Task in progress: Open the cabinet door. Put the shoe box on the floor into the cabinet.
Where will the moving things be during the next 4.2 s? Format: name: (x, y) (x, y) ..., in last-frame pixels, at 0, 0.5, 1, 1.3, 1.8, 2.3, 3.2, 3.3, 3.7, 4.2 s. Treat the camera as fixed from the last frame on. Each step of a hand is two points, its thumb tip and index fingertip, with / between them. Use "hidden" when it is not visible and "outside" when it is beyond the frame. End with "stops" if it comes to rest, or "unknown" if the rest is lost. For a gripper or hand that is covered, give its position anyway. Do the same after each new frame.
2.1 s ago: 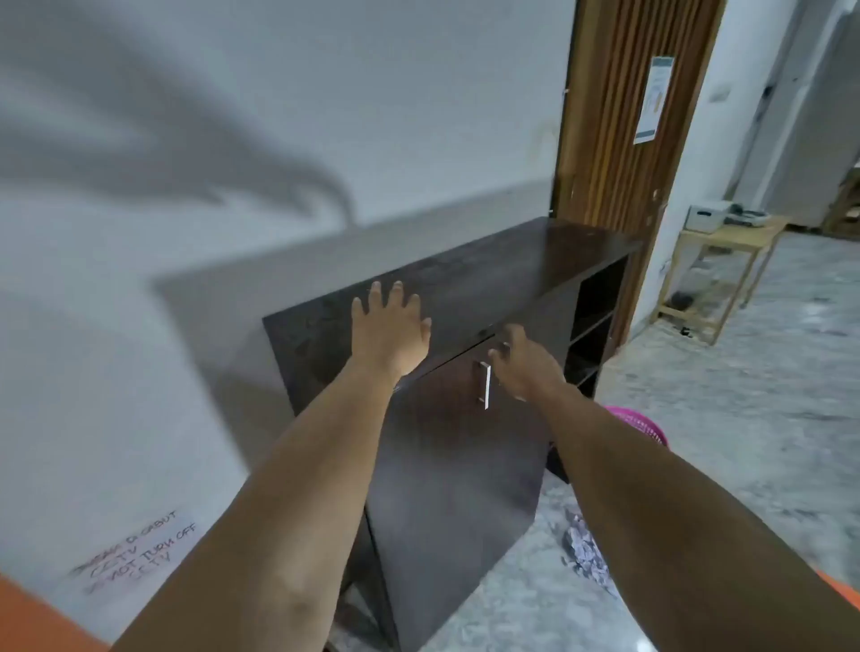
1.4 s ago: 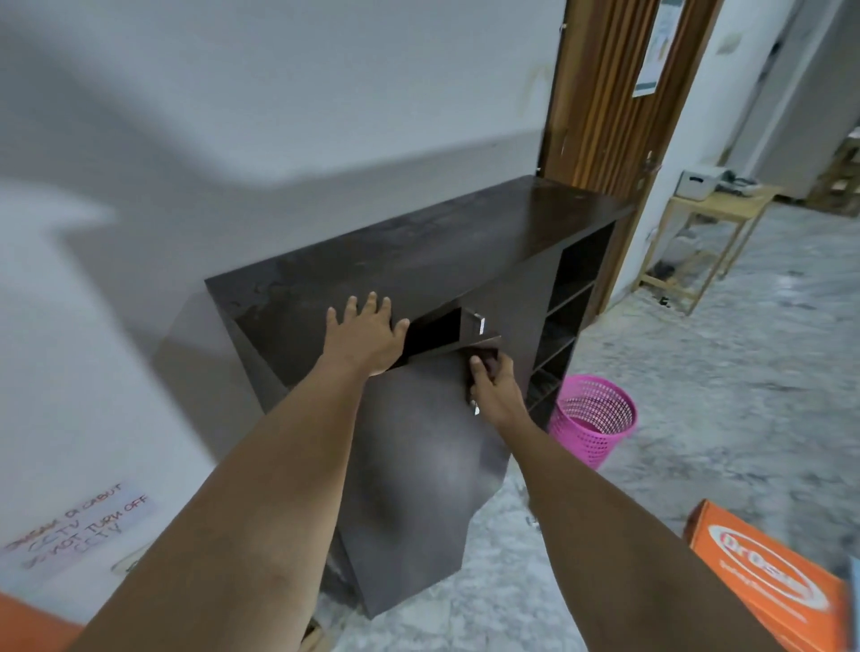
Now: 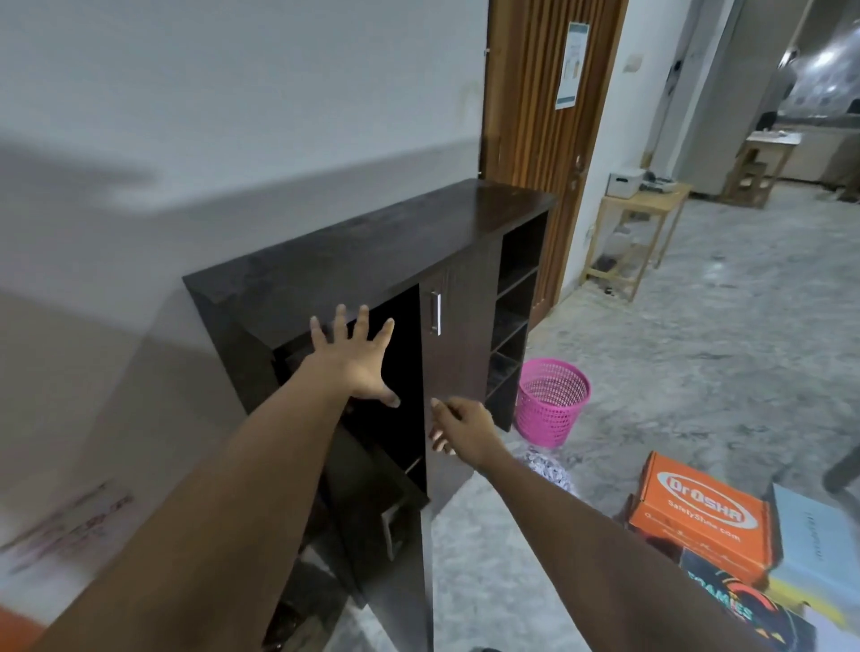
dark cabinet door: (460, 356) (470, 331) (493, 326) (527, 334) (555, 327) (552, 334) (496, 470) stops
left hand: (400, 401)/(387, 317) (413, 276)/(398, 259) (416, 275)/(400, 257) (418, 275)/(401, 258) (444, 278)/(437, 251) (461, 295)/(448, 253) (695, 498)/(680, 468) (698, 515)/(684, 488) (700, 563)/(683, 545) (703, 582)/(687, 577)
right hand: (431, 402)/(437, 429) (421, 308)/(445, 287) (451, 317)/(480, 287) (520, 329)/(527, 303) (580, 315)/(622, 303) (589, 313)/(634, 304) (810, 584)/(819, 566) (829, 613)/(823, 596) outside (796, 648)/outside

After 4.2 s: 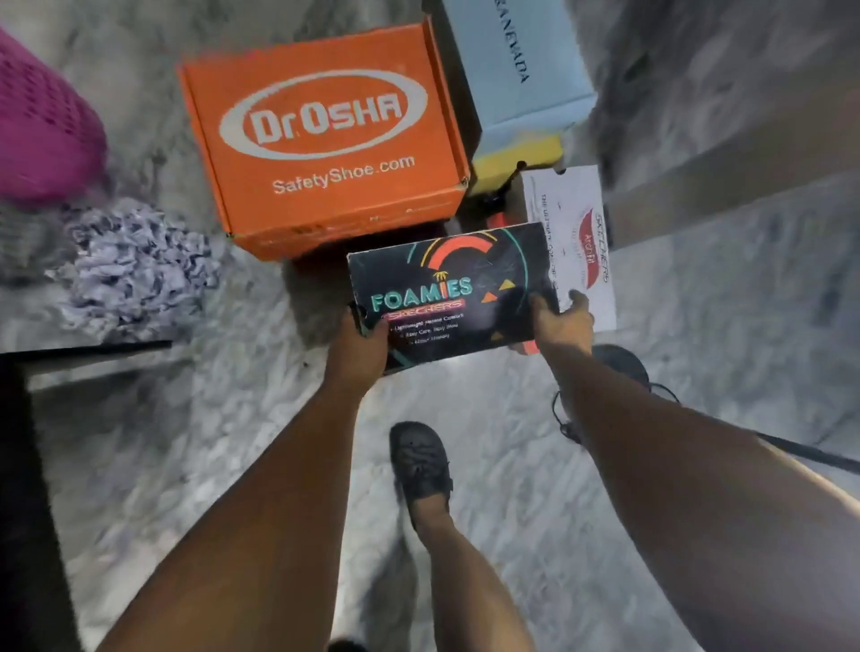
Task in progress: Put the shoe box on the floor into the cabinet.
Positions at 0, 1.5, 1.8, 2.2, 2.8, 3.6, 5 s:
black Foamies shoe box: (453, 293) outside outside outside hidden hidden outside
tan shoe box with diamond logo: hidden hidden hidden hidden (385, 368) (424, 320) outside
left hand: (393, 318)/(375, 311) outside outside outside (185, 425)/(197, 417) (380, 333)/(367, 311) outside
right hand: (530, 297)/(561, 300) outside outside outside (179, 372)/(194, 362) (458, 312)/(497, 299) outside

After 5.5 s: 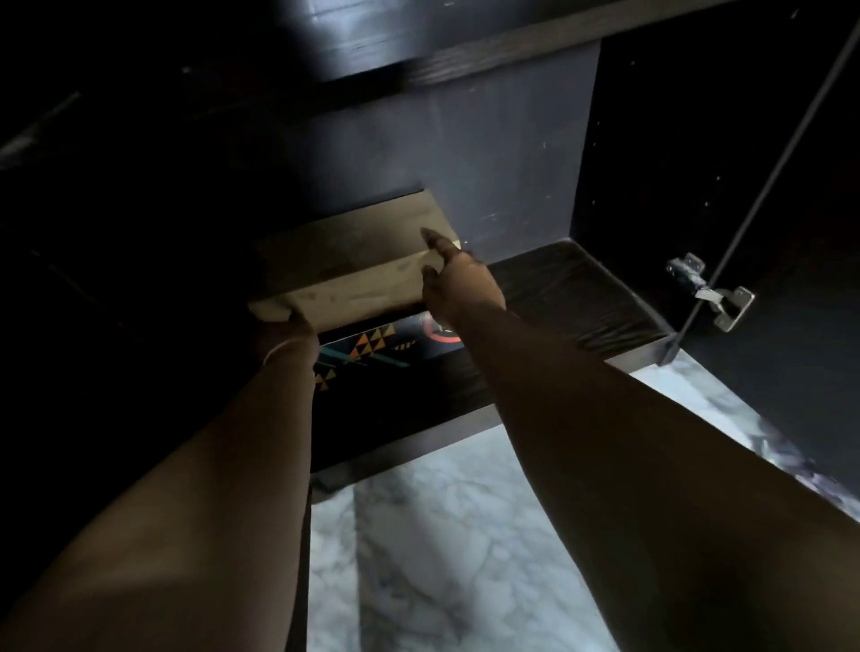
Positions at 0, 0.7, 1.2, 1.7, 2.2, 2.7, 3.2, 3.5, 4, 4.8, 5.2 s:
tan shoe box with diamond logo: (391, 272) (366, 289) stops
dark Onitsuka Tiger shoe box: hidden hidden hidden hidden outside (622, 369) (350, 215) (338, 199) (326, 233) stops

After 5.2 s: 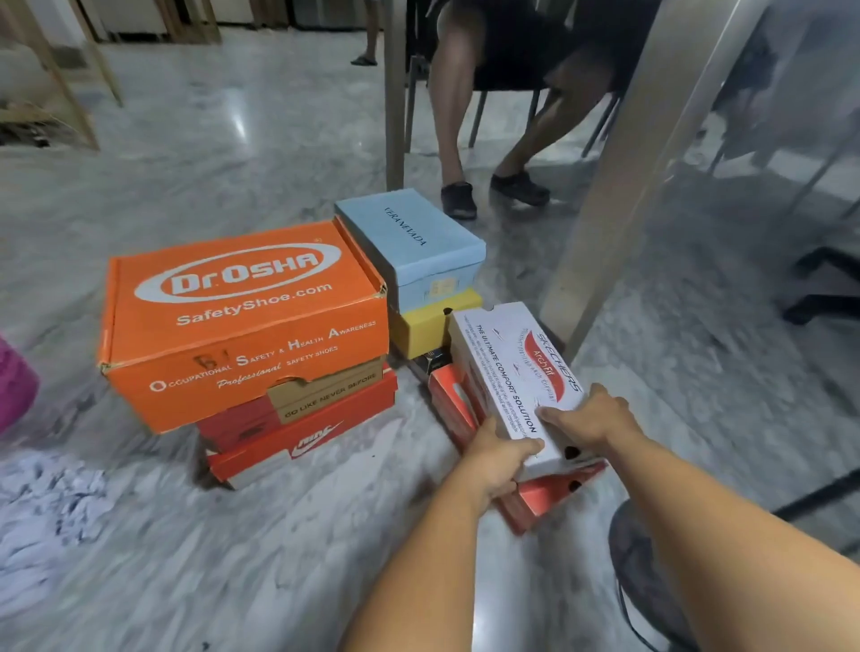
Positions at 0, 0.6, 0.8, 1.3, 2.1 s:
white Skechers Arch Fit shoe box: (521, 383) (401, 576) outside outside outside
left hand: (538, 448)/(525, 422) (377, 649)/(357, 646) outside outside unknown
right hand: (536, 410)/(582, 401) outside/(452, 589) outside outside outside

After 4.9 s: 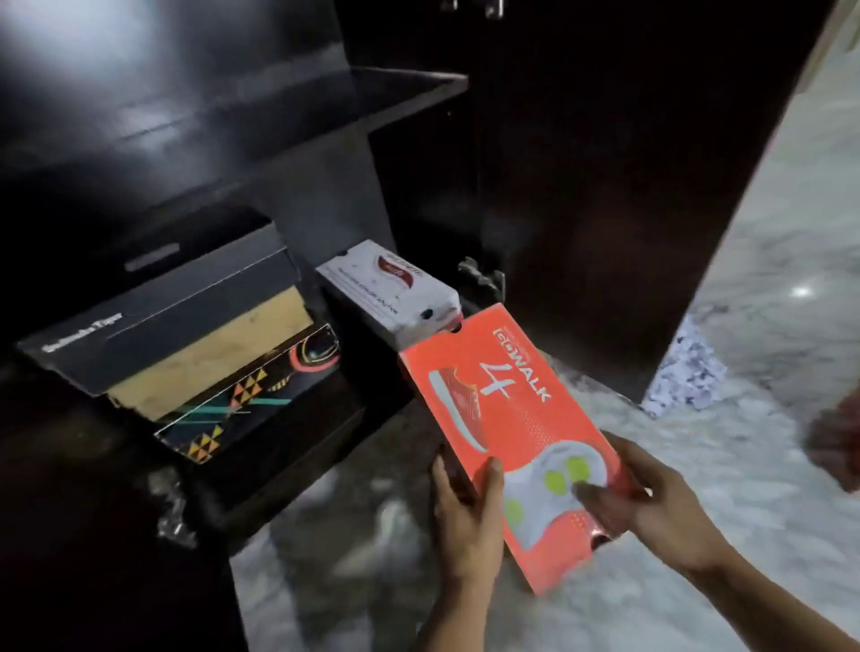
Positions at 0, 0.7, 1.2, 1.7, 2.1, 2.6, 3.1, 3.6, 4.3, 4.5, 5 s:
red GoWalk 4 shoe box: (517, 437) (375, 260) (371, 245) (400, 265) stops
orange Dr.OSHA shoe box: outside outside outside outside outside outside outside outside outside outside (21, 75)
left hand: (498, 467)/(447, 452) (379, 282)/(340, 276) (378, 268)/(335, 267) (385, 312)/(387, 341) (652, 392)/(627, 432) outside outside outside outside outside outside
right hand: (583, 498)/(585, 445) (416, 275)/(428, 250) (410, 265)/(425, 237) (458, 304)/(486, 264) (745, 412)/(746, 390) outside outside unknown

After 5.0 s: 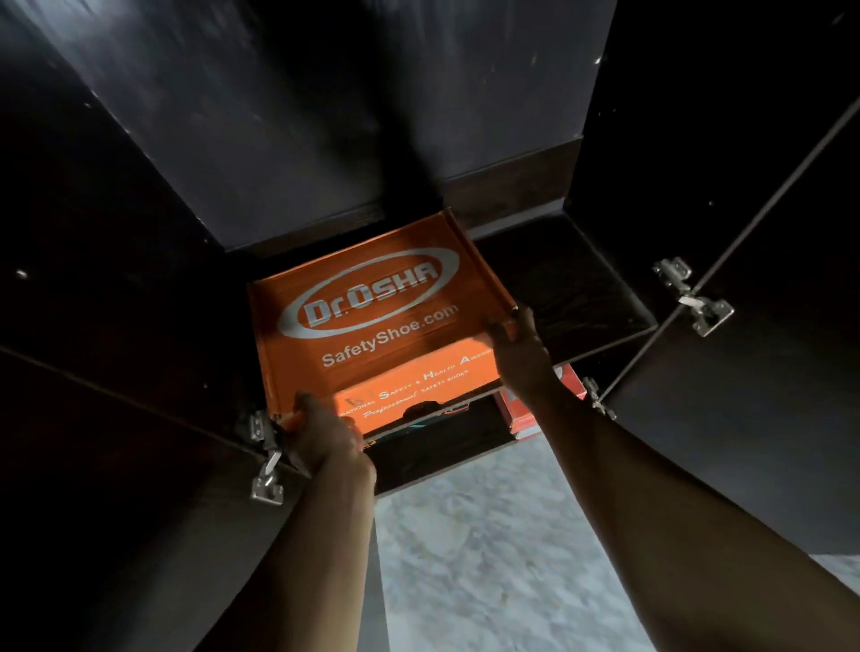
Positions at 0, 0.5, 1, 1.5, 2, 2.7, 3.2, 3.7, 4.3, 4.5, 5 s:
orange Dr.OSHA shoe box: (376, 323) (403, 372) (403, 372) (403, 372) (403, 372) (403, 372) (403, 372) (403, 372) (403, 372) (403, 372) hidden
tan and red Skechers Performance shoe box: outside outside outside outside outside outside (478, 385) (352, 266) (342, 256) (350, 261) hidden
left hand: (306, 389)/(326, 407) (369, 422)/(359, 428) outside outside outside outside (354, 553)/(327, 489) (258, 332)/(235, 336) (243, 312)/(231, 345) (273, 360)/(267, 386) outside
right hand: (487, 322)/(501, 309) (512, 385)/(550, 361) outside outside outside outside (639, 465)/(671, 398) (441, 263)/(478, 234) (437, 249)/(480, 261) (509, 303)/(550, 315) outside

